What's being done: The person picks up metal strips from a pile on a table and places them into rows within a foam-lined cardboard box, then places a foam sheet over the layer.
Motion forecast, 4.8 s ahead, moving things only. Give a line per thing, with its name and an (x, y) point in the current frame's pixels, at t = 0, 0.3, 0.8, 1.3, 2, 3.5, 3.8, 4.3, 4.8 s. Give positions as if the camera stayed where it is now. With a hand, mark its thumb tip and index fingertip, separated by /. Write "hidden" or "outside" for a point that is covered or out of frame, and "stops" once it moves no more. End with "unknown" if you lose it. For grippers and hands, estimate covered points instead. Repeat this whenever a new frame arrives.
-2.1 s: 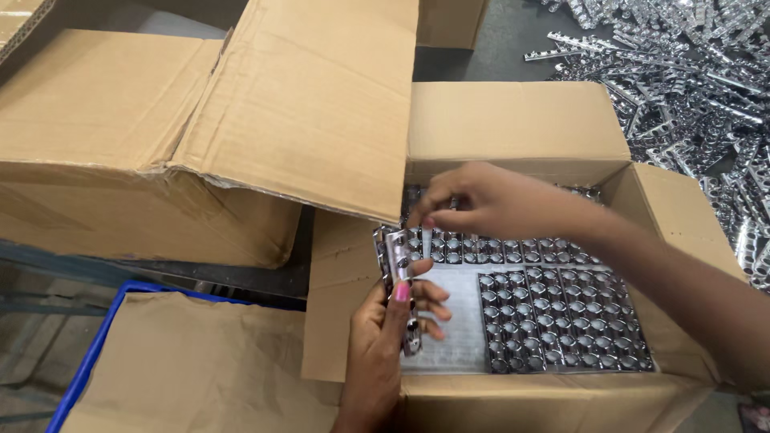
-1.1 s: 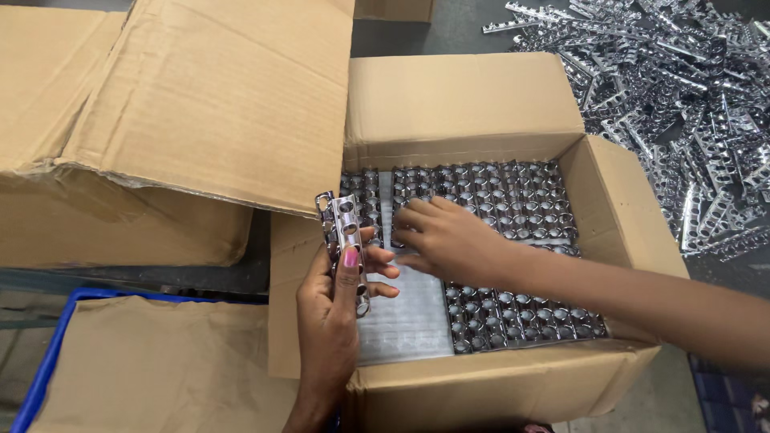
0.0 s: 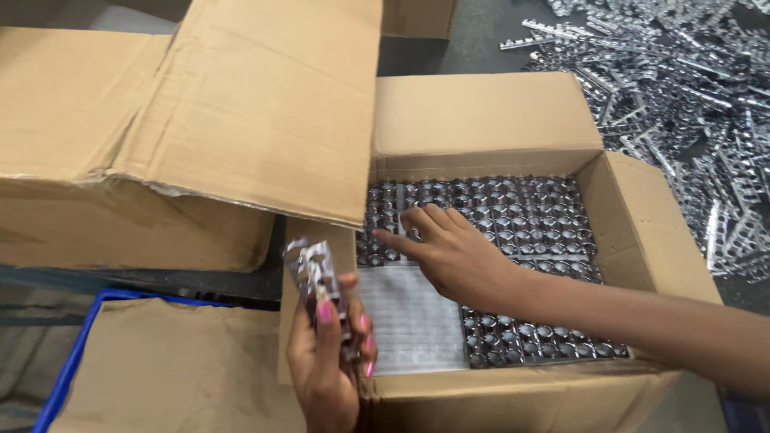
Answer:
chrome strip with holes: (331, 295) (312, 341) (314, 337) (318, 333) (317, 328) (299, 324) (291, 323) (284, 313) (402, 305)
chrome strip with holes: (302, 277) (284, 326) (288, 323) (290, 320) (289, 315) (265, 315) (260, 313) (255, 298) (377, 280)
left hand: (324, 309)/(349, 283) (306, 347)/(331, 318) (312, 343)/(336, 315) (310, 341)/(334, 313) (306, 334)/(330, 314) (286, 340)/(304, 310) (279, 334)/(304, 311) (285, 326)/(311, 301) (381, 315)/(394, 284)
right hand: (426, 257)/(380, 232) (411, 261)/(359, 248) (428, 255)/(393, 247) (460, 251)/(418, 252) (479, 245)/(452, 251) (554, 246)/(526, 247) (559, 250)/(529, 245) (578, 252)/(556, 255) (597, 255)/(585, 249)

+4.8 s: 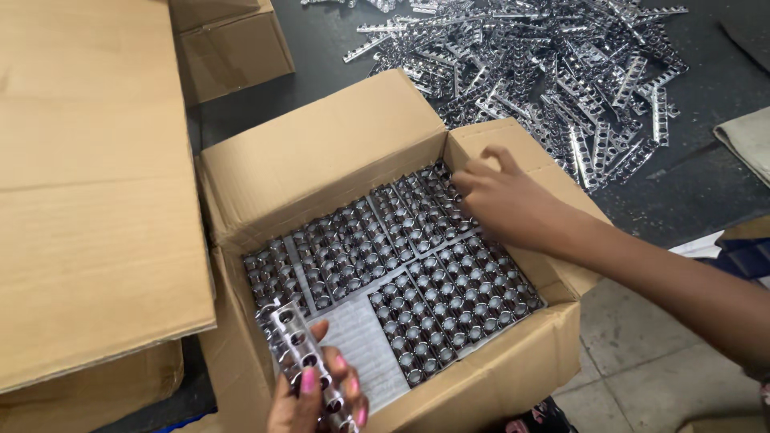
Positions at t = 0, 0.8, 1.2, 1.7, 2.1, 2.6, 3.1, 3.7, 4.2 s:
chrome strip with holes: (313, 363) (320, 392) (303, 391) (284, 360) stops
chrome strip with holes: (282, 349) outside outside (183, 431) (321, 363) (308, 382) (303, 361) stops
left hand: (310, 373)/(319, 331) outside/(210, 386) outside/(222, 405) (228, 423)/(272, 401) (269, 405)/(229, 360) (246, 420)/(245, 393) (279, 399)/(283, 381) (349, 381)/(353, 372) (343, 369)/(344, 359)
right hand: (486, 220)/(476, 218) (343, 408)/(321, 400) outside/(325, 409) (314, 389)/(287, 391) (327, 319)/(348, 329) (302, 342)/(312, 322) (300, 357)/(313, 342) (603, 72)/(630, 57) (584, 80)/(637, 60)

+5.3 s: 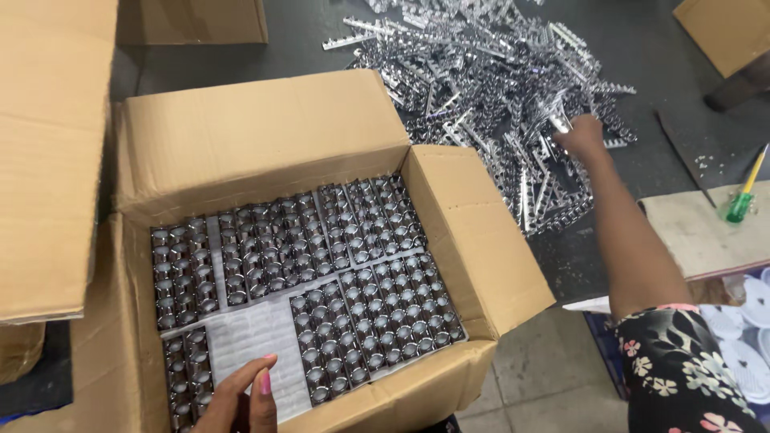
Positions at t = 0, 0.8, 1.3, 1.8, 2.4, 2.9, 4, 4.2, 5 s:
bunch of chrome strips: hidden (554, 115) (537, 114) (564, 114) (586, 87) (362, 182) (286, 230) (280, 235) (267, 212)
right hand: (551, 136)/(568, 139) (526, 121)/(568, 111) (507, 131)/(532, 104) (537, 113)/(543, 112) (587, 91)/(590, 94) (410, 233)/(414, 208) (296, 234)/(306, 227) (312, 233)/(308, 249) (320, 253)/(317, 264)

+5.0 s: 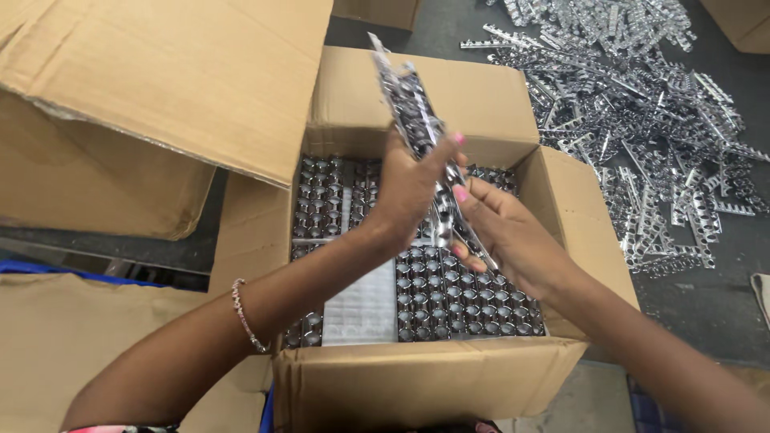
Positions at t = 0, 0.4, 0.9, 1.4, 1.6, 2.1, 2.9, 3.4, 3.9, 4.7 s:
bunch of chrome strips: (426, 144) (383, 87) (137, 284) (154, 301) (166, 296) (164, 295) (149, 301) (151, 300) (156, 302) (230, 280)
chrome strip with holes: hidden (458, 238) (399, 259) (362, 270) (361, 283) (342, 274) (342, 274) (341, 280) (322, 281) (322, 281)
chrome strip with holes: hidden (471, 241) (415, 258) (372, 268) (366, 279) (360, 293) (383, 240) (383, 243) (375, 246) (360, 288)
left hand: (456, 136)/(438, 129) (433, 96)/(426, 102) (218, 296)/(200, 252) (237, 306)/(215, 278) (244, 305)/(226, 275) (231, 308)/(220, 274) (220, 309)/(202, 279) (222, 306)/(204, 278) (231, 306)/(210, 277) (294, 312)/(286, 277)
right hand: (459, 190)/(446, 203) (456, 240)/(456, 243) (382, 241)/(379, 270) (348, 260)/(372, 251) (351, 266)/(365, 250) (348, 263)/(374, 273) (367, 254)/(375, 268) (356, 264)/(380, 280) (373, 248)/(381, 271) (357, 272)/(369, 285)

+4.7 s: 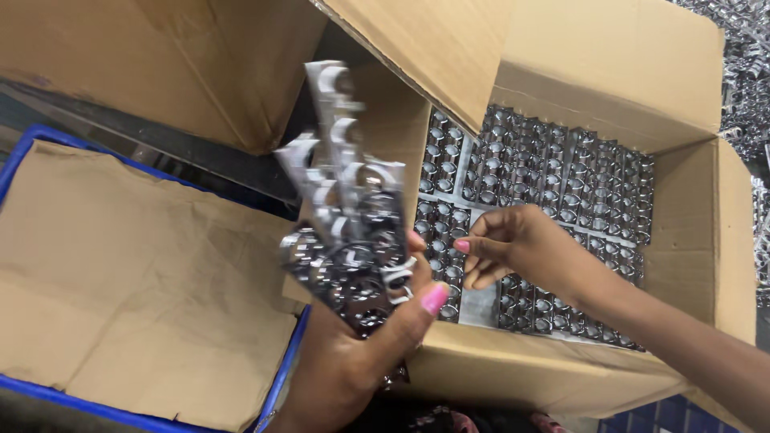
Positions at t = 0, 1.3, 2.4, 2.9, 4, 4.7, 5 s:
bunch of chrome strips: (356, 235) (554, 189) (490, 185) (496, 193) (490, 194) (654, 163) outside
chrome strip with holes: hidden (685, 172) (488, 287) (486, 294) (486, 294) hidden hidden
chrome strip with holes: hidden hidden (550, 191) (553, 195) (488, 274) hidden hidden
left hand: (435, 301)/(422, 249) (562, 218)/(542, 168) (498, 225)/(497, 200) (491, 242)/(487, 209) (509, 245)/(502, 222) (694, 237)/(637, 226) outside
right hand: (460, 244)/(467, 261) (634, 169)/(612, 177) (507, 295)/(490, 276) (533, 291)/(510, 260) (498, 249)/(514, 273) outside/(686, 203) outside

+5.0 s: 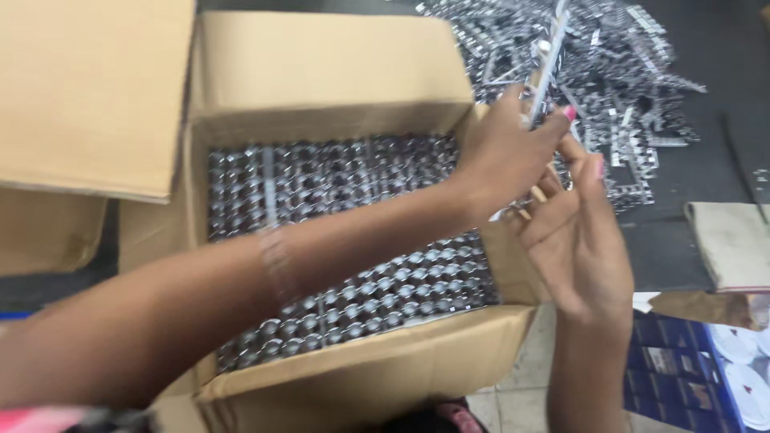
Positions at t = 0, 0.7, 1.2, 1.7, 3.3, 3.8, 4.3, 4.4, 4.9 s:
white foam sheet: hidden hidden hidden hidden (417, 183) (436, 118) (460, 38) (394, 134) (361, 221)
left hand: (568, 115)/(543, 114) (698, 138)/(695, 69) outside outside unknown
right hand: (595, 164)/(537, 134) (579, 144)/(591, 126) (477, 269)/(478, 242) (462, 256)/(462, 233) (501, 235)/(502, 179) unknown

